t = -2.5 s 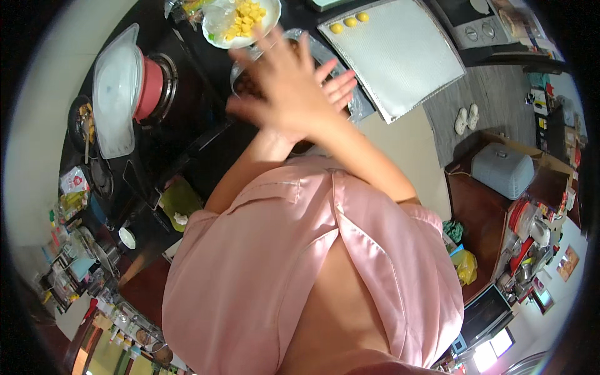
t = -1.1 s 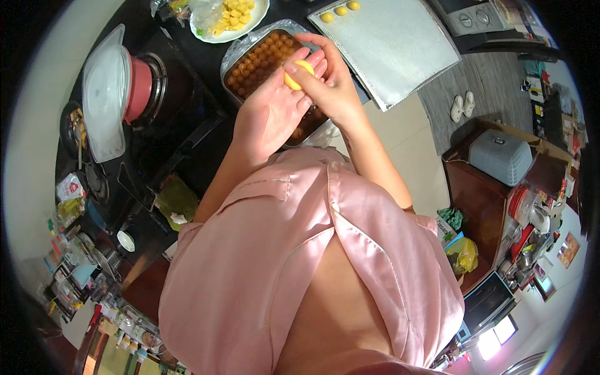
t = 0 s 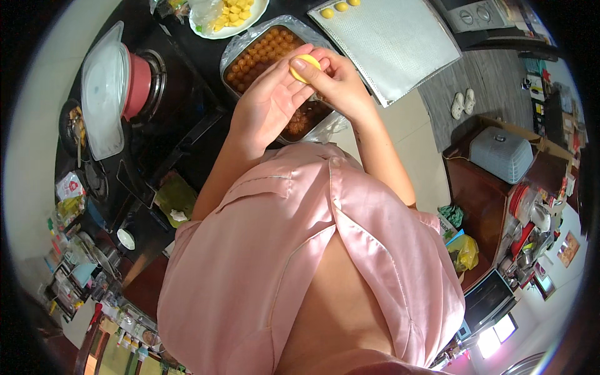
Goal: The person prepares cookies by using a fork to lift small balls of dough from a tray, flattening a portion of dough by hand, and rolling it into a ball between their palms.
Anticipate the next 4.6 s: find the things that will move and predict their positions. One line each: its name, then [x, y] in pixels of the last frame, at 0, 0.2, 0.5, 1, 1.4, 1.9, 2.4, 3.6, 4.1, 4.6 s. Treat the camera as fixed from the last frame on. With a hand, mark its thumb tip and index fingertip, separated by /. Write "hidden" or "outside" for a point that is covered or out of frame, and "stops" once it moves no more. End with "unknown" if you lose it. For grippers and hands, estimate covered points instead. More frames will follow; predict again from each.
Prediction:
yellow dough piece: [305, 67] [305, 68] [301, 67] [240, 85] [240, 106] [241, 107] [235, 105] [244, 106] [261, 80] [294, 88]
metal fork: hidden hidden hidden [319, 98] [322, 96] [286, 85] [287, 83] [290, 82] [319, 71] [334, 97]
small brown filling ball: hidden hidden hidden [259, 99] [259, 99] [258, 99] [256, 96] [258, 91] [261, 79] [294, 88]
left hand: [284, 60]/[308, 50] [284, 61]/[311, 51] [279, 62]/[306, 52] [223, 87]/[238, 75] [225, 106]/[241, 94] [234, 105]/[241, 97] [230, 104]/[235, 95] [233, 106]/[245, 99] [257, 80]/[265, 71] [284, 86]/[288, 60]
right hand: [296, 66]/[294, 58] [295, 65]/[293, 64] [299, 57]/[290, 63] [327, 103]/[331, 95] [327, 101]/[331, 97] [298, 82]/[293, 79] [290, 89]/[287, 86] [299, 83]/[296, 81] [330, 79]/[328, 74] [319, 102]/[315, 83]

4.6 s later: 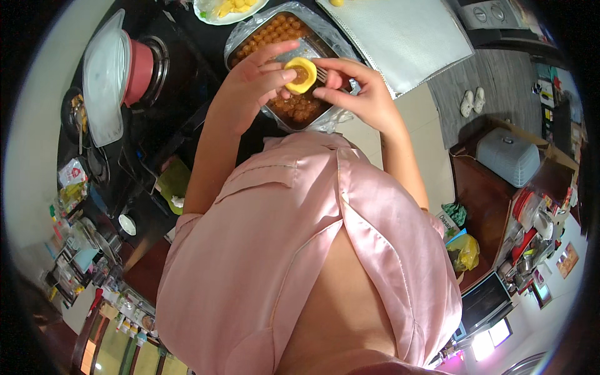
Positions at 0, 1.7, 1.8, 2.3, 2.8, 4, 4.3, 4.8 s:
yellow dough piece: [300, 75] [315, 79] [315, 75] [323, 79] [327, 83] [327, 69] [331, 62] [329, 56]
small brown filling ball: [300, 75] [317, 78] [318, 77] [325, 76] hidden [335, 69] hidden hidden
left hand: [289, 73]/[295, 47] [298, 73]/[309, 75] [301, 71]/[309, 72] [302, 71]/[322, 75] [309, 69]/[330, 65] [304, 60]/[326, 53] [304, 62]/[319, 47] [306, 50]/[321, 36]
right hand: [325, 91]/[323, 71] [318, 89]/[313, 61] [315, 81]/[309, 56] [318, 94]/[316, 56] [314, 100]/[305, 59] [316, 72]/[307, 35] [321, 61]/[322, 22] [321, 60]/[318, 32]

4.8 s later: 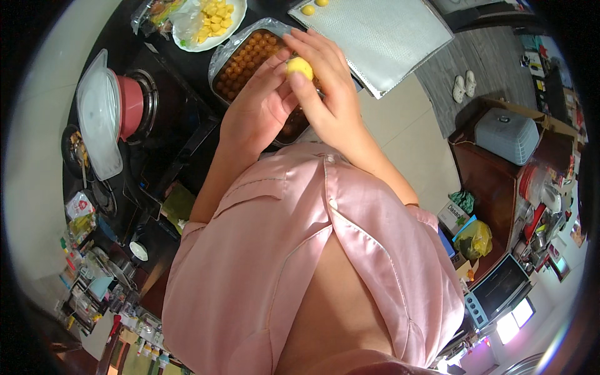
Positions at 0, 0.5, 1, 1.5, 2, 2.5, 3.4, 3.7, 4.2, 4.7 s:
yellow dough piece: [299, 69] [299, 77] [301, 77] [296, 72] [299, 73] [298, 76] [317, 76] [306, 67] [308, 74] [309, 80]
left hand: [276, 67]/[291, 50] [279, 68]/[292, 49] [279, 62]/[309, 53] [270, 57]/[299, 51] [279, 57]/[309, 65] [286, 72]/[311, 65] [290, 75]/[310, 64] [282, 65]/[300, 52] [289, 73]/[305, 55] [292, 74]/[312, 66]
right hand: [290, 76]/[284, 48] [297, 58]/[278, 39] [299, 94]/[287, 58] [291, 94]/[294, 51] [293, 90]/[288, 55] [289, 86]/[279, 51] [298, 81]/[286, 61] [305, 80]/[307, 39] [296, 79]/[290, 50] [308, 62]/[287, 49]

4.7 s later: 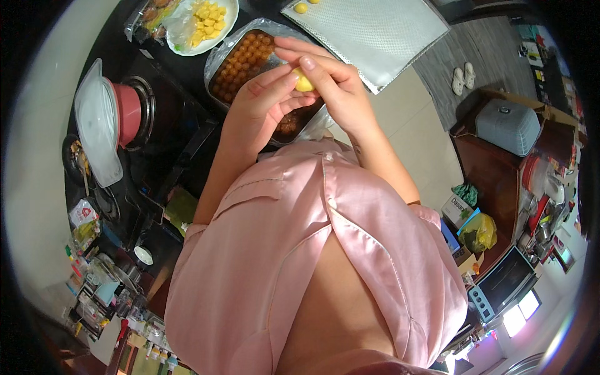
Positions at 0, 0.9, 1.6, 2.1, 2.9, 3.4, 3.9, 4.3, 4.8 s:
left hand: [285, 74]/[305, 65] [281, 70]/[303, 58] [275, 71]/[296, 54] [274, 68]/[299, 56] [269, 68]/[292, 56] [242, 55]/[280, 35] [276, 55]/[330, 47] [234, 60]/[275, 31] [250, 53]/[308, 40]
right hand: [300, 61]/[279, 50] [300, 84]/[288, 45] [290, 86]/[297, 34] [286, 90]/[277, 56] [289, 97]/[279, 56] [255, 81]/[246, 35] [221, 101]/[199, 65] [229, 88]/[221, 39] [225, 80]/[214, 36]

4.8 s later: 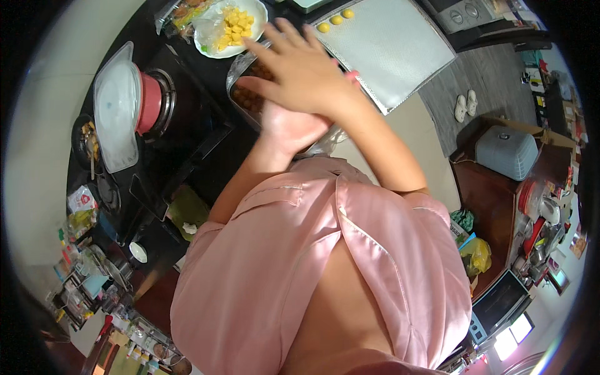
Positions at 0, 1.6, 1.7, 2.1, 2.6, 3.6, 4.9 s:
left hand: [276, 64]/[330, 58] [243, 62]/[297, 34] [261, 61]/[317, 46] [282, 62]/[334, 56] [261, 70]/[308, 46] [282, 56]/[337, 55] [256, 44]/[317, 39]
right hand: [252, 85]/[246, 42] [259, 99]/[247, 62] [239, 147]/[216, 98] [239, 104]/[225, 64] [243, 115]/[233, 72] [239, 103]/[233, 59] [249, 83]/[248, 37]

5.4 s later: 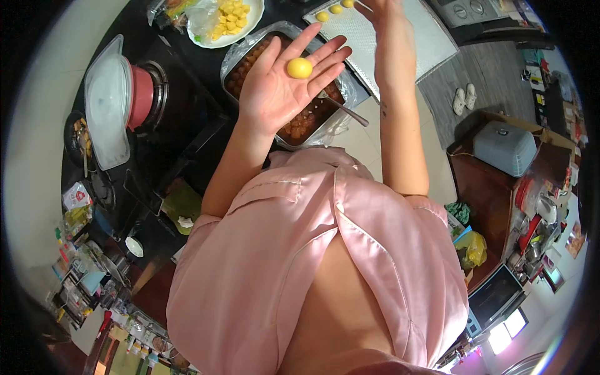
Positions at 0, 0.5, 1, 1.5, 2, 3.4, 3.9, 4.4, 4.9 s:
yellow dough piece: [299, 68] [303, 64] hidden hidden hidden hidden [295, 76] [312, 58] [335, 51]
left hand: [274, 36]/[319, 24] [276, 42]/[324, 48] [273, 41]/[322, 31] [266, 48]/[323, 35] [270, 44]/[323, 34] [282, 43]/[333, 40] [272, 28]/[325, 11] [287, 36]/[327, 35] [290, 36]/[334, 47]
right hand: outside [307, 85]/[305, 47] [251, 76]/[254, 29] [234, 134]/[206, 84] [248, 88]/[243, 35] [239, 72]/[236, 26] outside [366, 56]/[368, 41] [323, 65]/[336, 42]

